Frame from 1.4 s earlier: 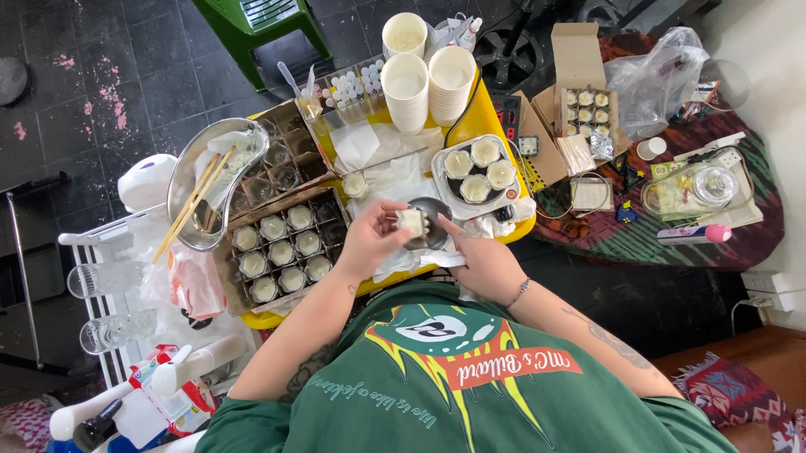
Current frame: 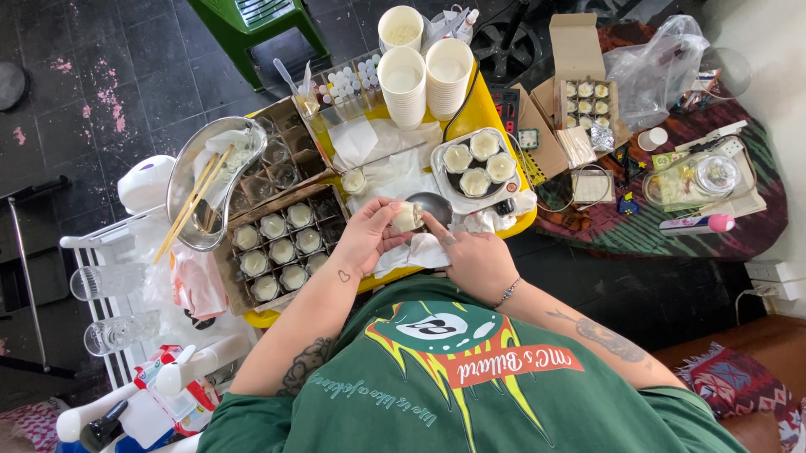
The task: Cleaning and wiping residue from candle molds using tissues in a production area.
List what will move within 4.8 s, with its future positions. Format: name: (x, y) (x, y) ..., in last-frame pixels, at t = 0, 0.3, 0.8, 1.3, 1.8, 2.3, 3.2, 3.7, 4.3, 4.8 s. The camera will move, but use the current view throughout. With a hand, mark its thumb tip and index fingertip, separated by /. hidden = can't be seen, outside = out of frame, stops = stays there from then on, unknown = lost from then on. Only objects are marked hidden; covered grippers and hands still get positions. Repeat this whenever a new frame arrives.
crumpled white tissue: (433, 253) (435, 252) (429, 253) (427, 252) (447, 256) (472, 266) (474, 259) (438, 259) (435, 248) (471, 247)
right hand: (449, 262)/(427, 210) (452, 263)/(438, 207) (444, 264)/(436, 208) (442, 262)/(430, 220) (475, 260)/(439, 223) (505, 271)/(458, 234) (502, 277)/(470, 228) (457, 284)/(434, 221) (451, 273)/(439, 210) (486, 265)/(449, 228)

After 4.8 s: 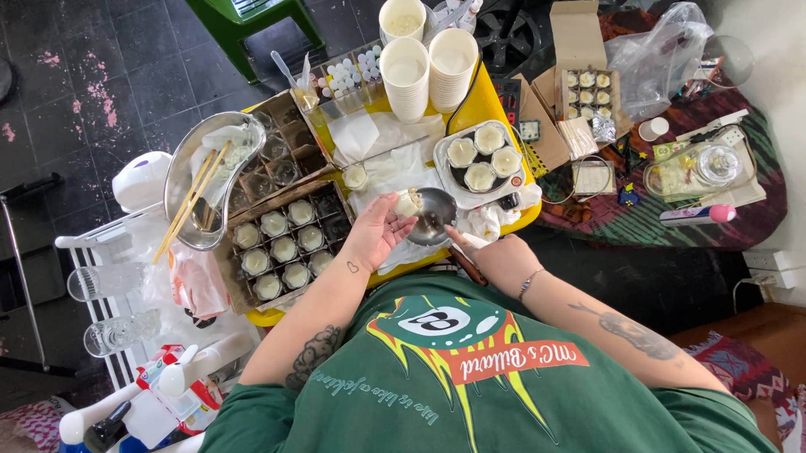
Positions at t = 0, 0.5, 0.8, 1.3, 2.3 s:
crumpled white tissue: (475, 240) (478, 240) (475, 235) (481, 244) (432, 247)
left hand: (392, 196)/(397, 199) (391, 196)/(396, 199) (390, 195)/(396, 198) (389, 195)/(394, 197) (404, 225)/(400, 202)
right hand: (490, 259)/(452, 221) (494, 259)/(459, 220) (481, 256)/(454, 216) (490, 264)/(464, 227) (450, 270)/(433, 209)

